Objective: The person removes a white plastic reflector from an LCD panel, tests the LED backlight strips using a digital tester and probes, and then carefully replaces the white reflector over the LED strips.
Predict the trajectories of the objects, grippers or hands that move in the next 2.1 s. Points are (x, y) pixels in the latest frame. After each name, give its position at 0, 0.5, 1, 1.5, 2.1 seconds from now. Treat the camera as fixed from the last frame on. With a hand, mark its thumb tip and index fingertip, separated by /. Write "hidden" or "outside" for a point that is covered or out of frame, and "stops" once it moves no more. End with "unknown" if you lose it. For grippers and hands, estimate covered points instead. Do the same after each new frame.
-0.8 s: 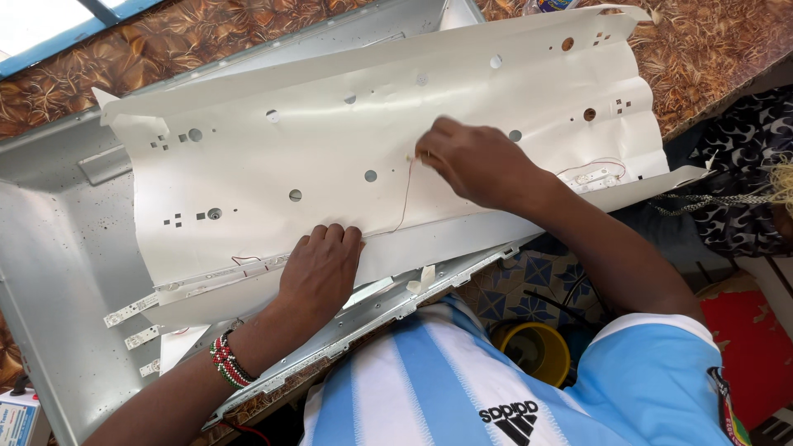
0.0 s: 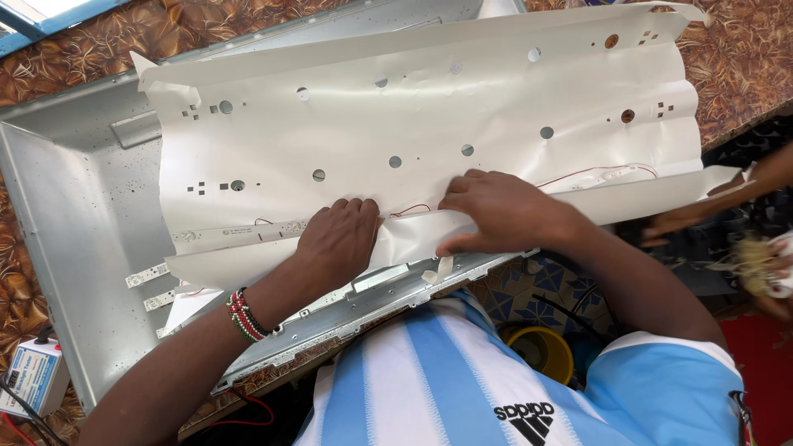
thin red wire with LED strips: (414, 208) (415, 207) (417, 195) (426, 191) hidden
left hand: (369, 224)/(363, 224) (373, 218)/(368, 217) (416, 260)/(407, 202) (421, 226)/(402, 208) (419, 174)/(386, 195)
right hand: (445, 251)/(441, 213) (454, 257)/(441, 200) (449, 241)/(447, 209) (449, 220)/(452, 208) (442, 186)/(454, 175)

